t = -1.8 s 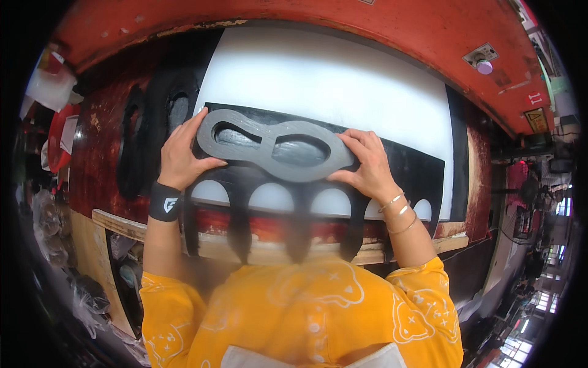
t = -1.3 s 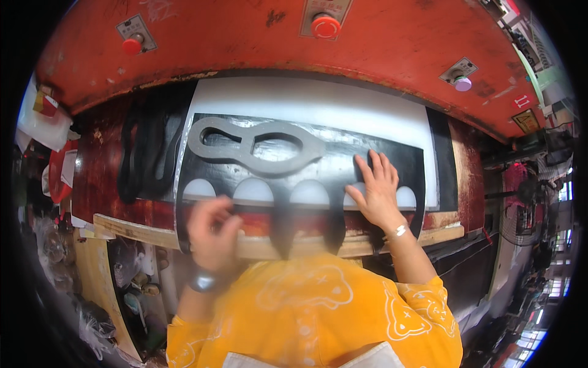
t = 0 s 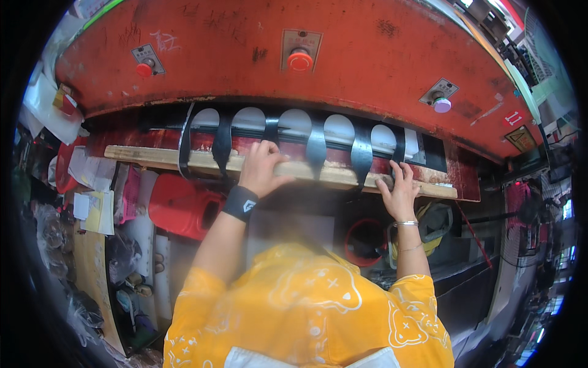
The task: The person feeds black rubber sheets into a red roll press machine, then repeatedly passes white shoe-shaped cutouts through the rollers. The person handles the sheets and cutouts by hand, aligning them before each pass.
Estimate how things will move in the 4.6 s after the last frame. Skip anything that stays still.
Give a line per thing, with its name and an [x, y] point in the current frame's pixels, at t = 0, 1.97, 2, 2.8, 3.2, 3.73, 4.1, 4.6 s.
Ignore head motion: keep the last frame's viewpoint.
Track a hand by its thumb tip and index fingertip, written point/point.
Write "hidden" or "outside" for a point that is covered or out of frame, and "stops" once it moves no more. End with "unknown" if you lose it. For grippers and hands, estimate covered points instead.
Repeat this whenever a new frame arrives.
grey shoe-shaped cutting die: hidden [342, 197] [343, 196] hidden hidden hidden [335, 245] [354, 290]
red sliding press table with wooden edge and white board: [285, 152] [285, 253] [285, 253] [306, 247] [304, 246] [308, 243] [305, 292] [287, 341]
left hand: [289, 178]/[284, 161] [211, 214]/[193, 181] [213, 221]/[197, 189] [284, 273]/[284, 255] [284, 270]/[283, 254] [288, 270]/[284, 253] [284, 312]/[282, 297] [279, 323]/[266, 299]
right hand: [379, 183]/[393, 163] [338, 219]/[337, 192] [337, 217]/[336, 192] [465, 163]/[499, 163] [418, 231]/[426, 223] [392, 259]/[398, 250] [381, 278]/[393, 259] [367, 312]/[380, 287]

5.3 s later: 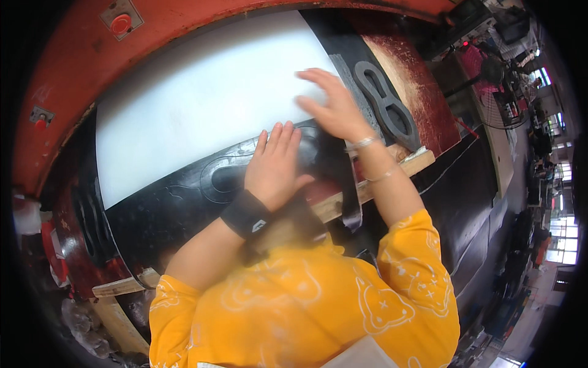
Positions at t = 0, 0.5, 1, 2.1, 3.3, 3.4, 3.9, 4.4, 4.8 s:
black rubber sheet with cut-out holes: [234, 198] [234, 198] [234, 198] [234, 198] [234, 198] [234, 198] [234, 198] [207, 130] [215, 118]
black rubber sole-outline cutouts: [257, 170] [98, 142] [160, 207] [160, 101] [55, 246] [80, 222] [86, 209] hidden hidden
solid black rubber sole inserts: hidden hidden hidden [166, 127] [288, 85] [286, 89] [419, 110] hidden hidden
left hand: [304, 173]/[295, 130] [67, 138]/[87, 108] [177, 220]/[165, 194] [166, 154]/[164, 131] [48, 232]/[55, 231] [65, 219]/[70, 224] [83, 204]/[72, 200] [99, 155]/[91, 143] [85, 123]/[79, 130]
right hand: [305, 101]/[305, 77] [282, 99]/[280, 94] [281, 108]/[280, 100] [184, 85]/[187, 117] [313, 76]/[303, 71] [307, 78]/[299, 73] [445, 114]/[433, 106] [360, 181]/[355, 187] [346, 105]/[359, 98]

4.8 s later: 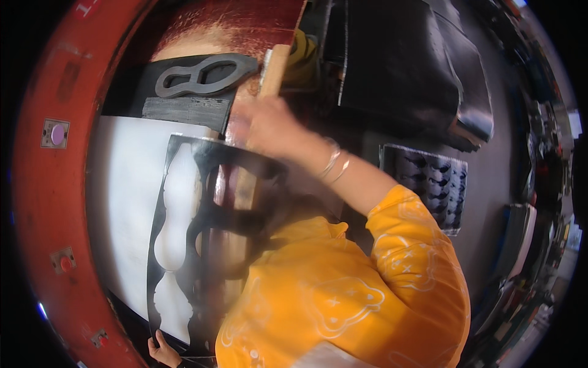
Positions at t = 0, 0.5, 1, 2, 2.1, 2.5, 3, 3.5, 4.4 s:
black rubber sheet with cut-out holes: [198, 239] [283, 273] [477, 152] [416, 193] [414, 191] [450, 169] [450, 169] [450, 169] hidden
uncut black rubber sheet: [400, 64] [400, 64] [400, 64] [400, 64] [400, 64] [400, 64] [400, 64] [394, 28] [428, 1]
left hand: [154, 329]/[157, 335] [101, 267]/[99, 264] [510, 37]/[504, 22] [378, 144]/[379, 134] [376, 142]/[378, 132] [373, 148]/[375, 133] [383, 87]/[381, 77] [344, 41]/[325, 32] [425, 32]/[425, 19]
right hand: [241, 127]/[242, 107] [373, 216]/[373, 209] [517, 247]/[510, 252] [372, 232]/[375, 240] [373, 231]/[375, 240] [359, 237]/[360, 246] [448, 146]/[449, 146] [440, 89]/[445, 87] outside

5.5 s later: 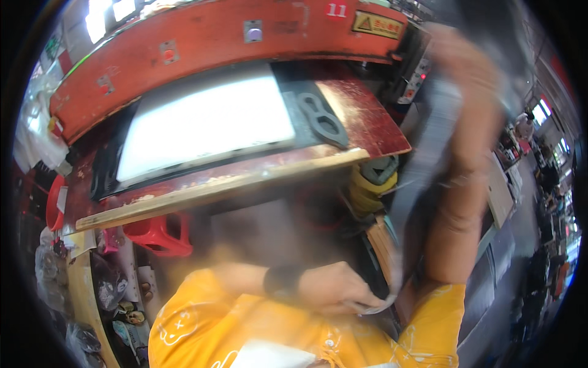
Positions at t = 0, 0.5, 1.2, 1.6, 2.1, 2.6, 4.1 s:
grey shoe-shaped cutting die: [322, 118] [322, 118] [322, 118] [319, 116] [267, 94] [157, 118] [158, 110]
uncut black rubber sheet: [432, 156] [218, 159] [211, 136] [213, 122] [192, 123] stops
red sliding press table with wooden edge and white board: [234, 170] [234, 170] [234, 170] [234, 170] [234, 170] [234, 170] [172, 137]
left hand: [357, 313]/[371, 305] [128, 217]/[134, 205] [198, 178]/[197, 148] [188, 130]/[187, 115] [156, 168]/[148, 150] [144, 175]/[143, 168] [160, 144]/[158, 146]
right hand: [434, 69]/[428, 54] [336, 163]/[341, 167] [258, 128]/[266, 114] [322, 140]/[329, 116] [274, 85]/[274, 84] [150, 140]/[153, 124] [275, 25]/[297, 23]

